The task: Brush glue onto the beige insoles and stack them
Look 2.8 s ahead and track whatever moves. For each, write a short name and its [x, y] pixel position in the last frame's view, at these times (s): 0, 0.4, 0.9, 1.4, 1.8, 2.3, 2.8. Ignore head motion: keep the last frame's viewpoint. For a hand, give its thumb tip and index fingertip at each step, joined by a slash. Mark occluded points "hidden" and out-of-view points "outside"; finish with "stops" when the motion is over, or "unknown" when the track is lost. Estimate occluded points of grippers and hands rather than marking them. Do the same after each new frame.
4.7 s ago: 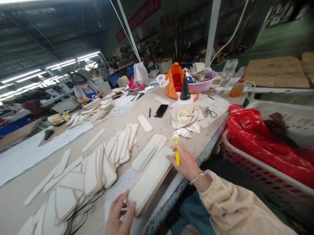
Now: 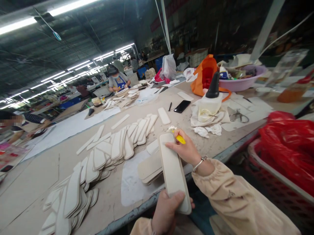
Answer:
yellow-handled glue brush: [180, 138] [178, 139] [174, 145] [175, 145] [175, 145] [185, 137] [185, 136]
beige insole with white pad: [174, 173] [169, 171] [166, 168] [167, 166] [166, 167] [173, 175] [173, 173]
left hand: [184, 191]/[185, 194] [179, 186]/[180, 190] [175, 183]/[172, 178] [176, 183]/[174, 177] [177, 184]/[174, 180] [182, 196]/[180, 191] [169, 188]/[175, 184]
right hand: [167, 144]/[175, 138] [165, 149]/[174, 140] [165, 155]/[170, 145] [166, 154]/[171, 146] [163, 155]/[172, 146] [170, 141]/[180, 138] [173, 136]/[181, 136]

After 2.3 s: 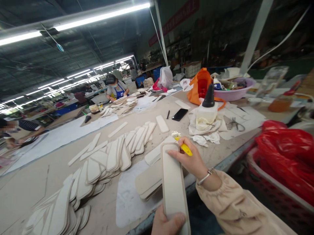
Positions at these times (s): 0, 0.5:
left hand: [184, 215]/[182, 208] [169, 205]/[176, 200]
right hand: [169, 152]/[180, 148] [173, 146]/[181, 147]

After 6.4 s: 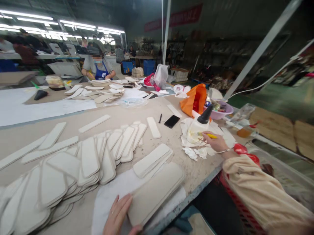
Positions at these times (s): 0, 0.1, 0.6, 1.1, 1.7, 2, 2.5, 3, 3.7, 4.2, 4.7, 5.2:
yellow-handled glue brush: [210, 136] [215, 136] [185, 189] [156, 204] [194, 172] [184, 187] [166, 201] [196, 174] [190, 173] [198, 173] [161, 205] [163, 208]
left hand: [137, 224]/[132, 201] [138, 226]/[131, 200] [141, 228]/[129, 200] [141, 228]/[127, 201] [138, 225]/[127, 201] [140, 227]/[129, 201] [141, 228]/[131, 201] [139, 224]/[132, 200] [139, 224]/[132, 200] [141, 226]/[130, 199] [143, 232]/[129, 200] [143, 231]/[131, 200]
right hand: [203, 134]/[202, 135] [207, 134]/[206, 133] [185, 186]/[180, 186] [152, 202]/[150, 205] [189, 169]/[186, 170] [181, 184]/[177, 185] [164, 198]/[162, 202] [192, 171]/[190, 173] [186, 171]/[183, 171] [194, 170]/[191, 169] [159, 201]/[155, 204] [160, 207]/[157, 212]

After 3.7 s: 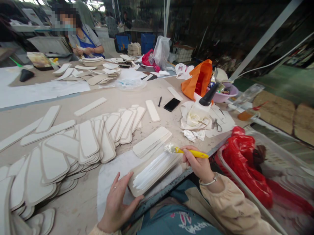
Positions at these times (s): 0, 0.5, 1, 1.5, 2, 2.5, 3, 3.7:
yellow-handled glue brush: [188, 152] [195, 152] [158, 179] [160, 182] [177, 175] [192, 157] [179, 163] [194, 153]
left hand: [139, 194]/[131, 175] [140, 195]/[129, 175] [142, 199]/[128, 175] [142, 199]/[130, 175] [142, 197]/[131, 175] [140, 195]/[131, 175] [141, 196]/[131, 175] [142, 199]/[131, 175]
right hand: [184, 150]/[181, 151] [192, 149]/[188, 149] [157, 176]/[153, 178] [157, 181]/[154, 184] [174, 173]/[169, 174] [189, 155]/[186, 156] [177, 161]/[172, 161] [192, 151]/[188, 150]

